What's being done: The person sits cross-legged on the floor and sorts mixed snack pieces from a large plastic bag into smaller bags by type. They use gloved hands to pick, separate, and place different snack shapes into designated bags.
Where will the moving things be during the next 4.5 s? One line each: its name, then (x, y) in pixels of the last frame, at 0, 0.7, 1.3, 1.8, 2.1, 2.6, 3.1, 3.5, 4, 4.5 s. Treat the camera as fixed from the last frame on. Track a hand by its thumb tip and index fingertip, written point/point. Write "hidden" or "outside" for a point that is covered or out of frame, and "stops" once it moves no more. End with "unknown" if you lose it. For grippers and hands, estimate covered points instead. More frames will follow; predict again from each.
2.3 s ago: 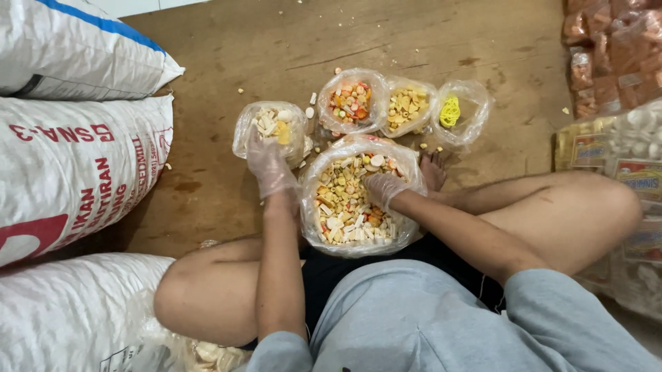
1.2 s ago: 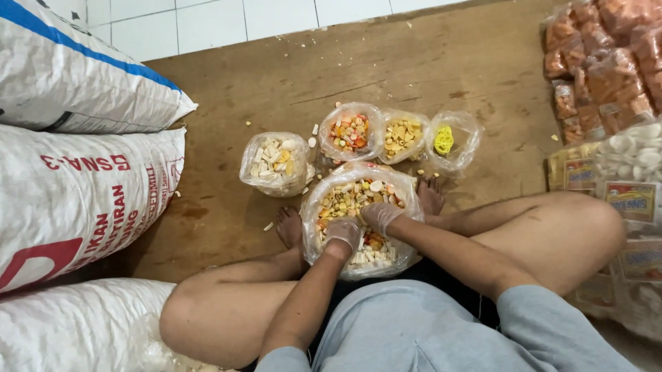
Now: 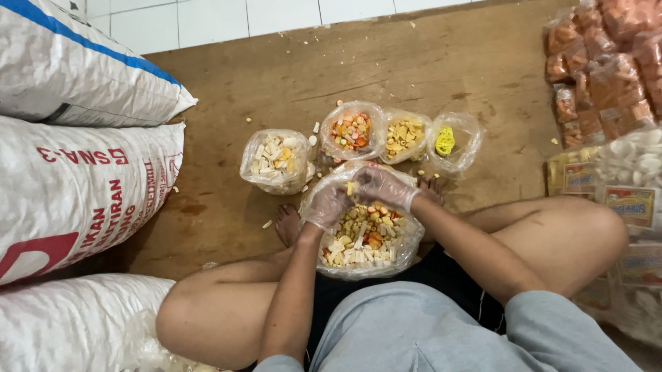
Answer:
small yellow snack piece: (352, 188) (378, 148) hidden hidden hidden hidden hidden hidden hidden hidden
small yellow snack piece: hidden hidden hidden hidden hidden hidden (366, 179) (355, 205) hidden hidden
left hand: (349, 196)/(351, 194) (353, 203)/(348, 207) (346, 213)/(340, 215) (345, 209)/(339, 213) (346, 209)/(343, 211) (348, 190)/(345, 190) (353, 184)/(355, 182) (348, 181)/(354, 182) (354, 188)/(353, 191) (346, 191)/(350, 192)
right hand: (358, 195)/(354, 180) (383, 147)/(381, 141) (377, 160)/(377, 150) (370, 213)/(372, 212) (372, 217)/(374, 213) (368, 199)/(364, 191) (371, 176)/(368, 168) (363, 187)/(360, 179) (365, 207)/(361, 196) (349, 218)/(347, 201)

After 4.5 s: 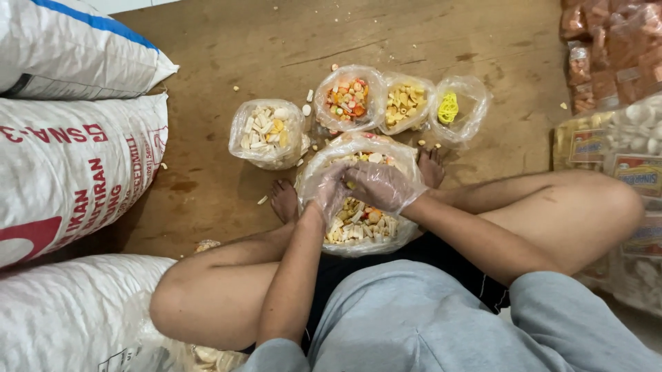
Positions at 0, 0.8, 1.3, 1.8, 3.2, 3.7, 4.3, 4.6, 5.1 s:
bunch of yellow snack pieces: hidden hidden hidden hidden hidden (380, 126) (427, 74) hidden hidden
left hand: (343, 165)/(347, 167) (349, 175)/(347, 181) (360, 195)/(348, 183) (350, 197)/(347, 198) (342, 196)/(339, 198) (362, 187)/(364, 187) (356, 193)/(357, 191) (356, 190)/(357, 188) (352, 159)/(351, 158)
right hand: (346, 194)/(343, 177) (381, 143)/(384, 144) (370, 194)/(374, 188) (379, 200)/(374, 203) (364, 178)/(361, 171) (383, 131)/(385, 129) (432, 83)/(427, 84) (419, 90)/(429, 75) (368, 160)/(359, 142)

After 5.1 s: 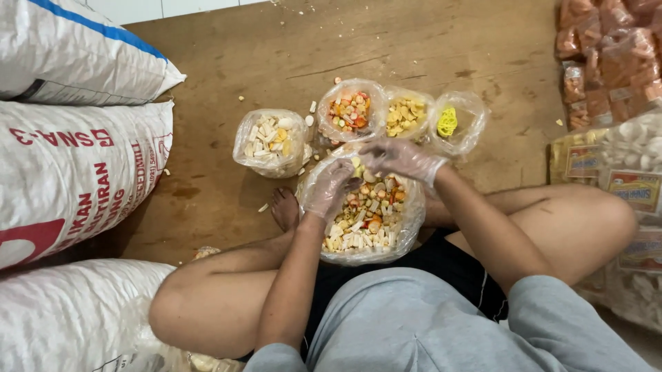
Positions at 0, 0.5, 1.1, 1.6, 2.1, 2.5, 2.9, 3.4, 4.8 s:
small yellow snack piece: hidden hidden hidden (336, 166) (348, 163) (384, 139) (419, 115) hidden hidden
left hand: (353, 168)/(352, 167) (357, 168)/(355, 163) (353, 163)/(344, 159) (323, 148)/(341, 150) (312, 151)/(345, 144) (315, 157)/(349, 151) (321, 156)/(341, 150) (359, 163)/(356, 160) (354, 168)/(350, 165)
right hand: (368, 169)/(360, 152) (361, 167)/(360, 154) (358, 167)/(359, 162) (381, 138)/(383, 135) (371, 158)/(368, 149) (352, 179)/(350, 172) (403, 117)/(405, 115) (367, 165)/(364, 159) (365, 167)/(363, 159)

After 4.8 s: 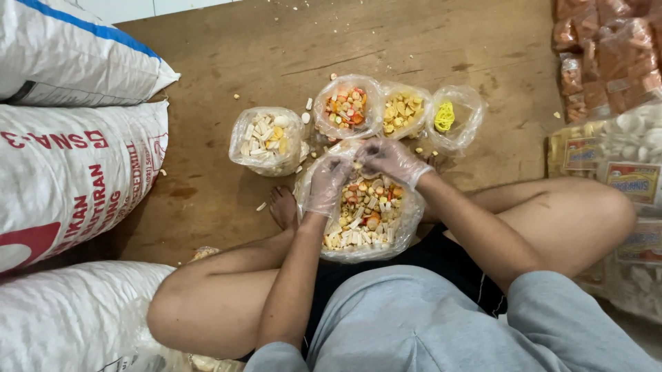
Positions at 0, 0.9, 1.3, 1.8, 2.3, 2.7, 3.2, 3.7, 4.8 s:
left hand: (351, 164)/(346, 161) (347, 201)/(340, 204) (345, 199)/(340, 202) (353, 196)/(348, 199) (356, 173)/(359, 176) (369, 175)/(367, 171) (358, 171)/(354, 164) (346, 166)/(349, 163) (325, 173)/(326, 169)
right hand: (361, 163)/(360, 155) (355, 206)/(352, 195) (359, 201)/(357, 195) (362, 189)/(354, 182) (380, 157)/(369, 150) (359, 180)/(353, 165) (357, 168)/(355, 160) (358, 167)/(350, 152) (316, 159)/(309, 156)

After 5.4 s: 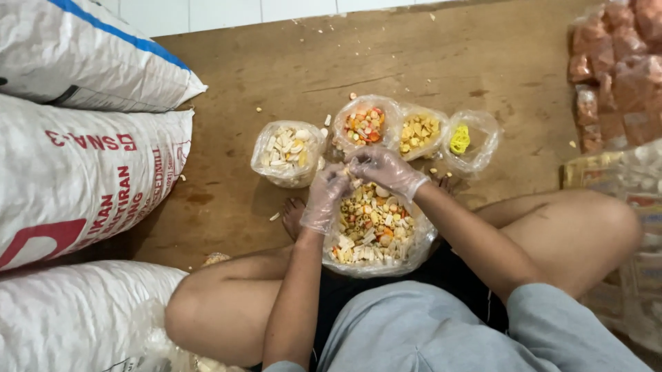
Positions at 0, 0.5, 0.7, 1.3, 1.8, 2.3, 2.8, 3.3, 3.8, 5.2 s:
white oblong cracker: hidden (361, 161) (365, 158) (357, 91) (347, 98) hidden hidden hidden hidden hidden
yellow-orange snack piece: hidden (370, 157) (377, 160) (390, 90) hidden hidden hidden hidden hidden hidden
large round white cracker: hidden hidden hidden hidden hidden hidden hidden hidden (354, 181) (371, 153)
left hand: (351, 175)/(347, 165) (367, 163)/(363, 154) (372, 163)/(367, 147) (356, 100)/(353, 89) (346, 99)/(347, 86) (303, 133)/(297, 133) (342, 159)/(330, 152) (341, 162)/(325, 158) (334, 153)/(328, 156) (352, 141)/(355, 145)
right hand: (350, 169)/(348, 156) (371, 165)/(366, 149) (382, 162)/(379, 146) (394, 94)/(396, 85) (377, 117)/(376, 99) (375, 179)/(377, 170) (371, 196)/(373, 186) (380, 198)/(382, 196) (351, 191)/(348, 183) (372, 154)/(364, 131)

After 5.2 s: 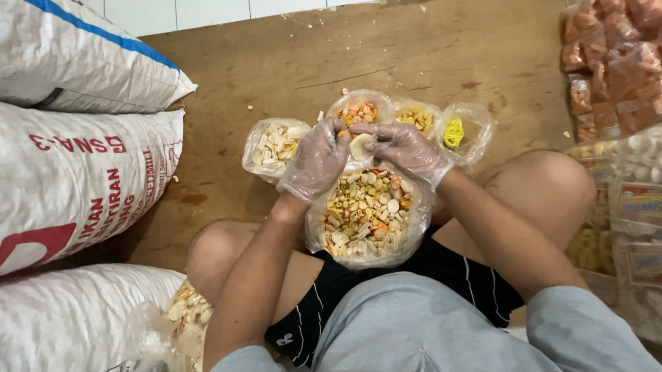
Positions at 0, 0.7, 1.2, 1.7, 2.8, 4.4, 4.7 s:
large round white cracker: (361, 147) (287, 134) hidden hidden hidden hidden hidden
round orange snack piece: (343, 134) (264, 105) (333, 139) hidden hidden hidden hidden
left hand: (342, 135)/(346, 140) (262, 104)/(267, 110) (340, 153)/(333, 132) (347, 162)/(335, 139) (326, 160)/(309, 157) (353, 232)/(357, 226) (363, 228)/(363, 226)
right hand: (364, 149)/(355, 125) (320, 171)/(310, 149) (340, 142)/(340, 117) (355, 142)/(350, 131) (370, 204)/(367, 198) (386, 226)/(380, 216) (369, 206)/(375, 205)

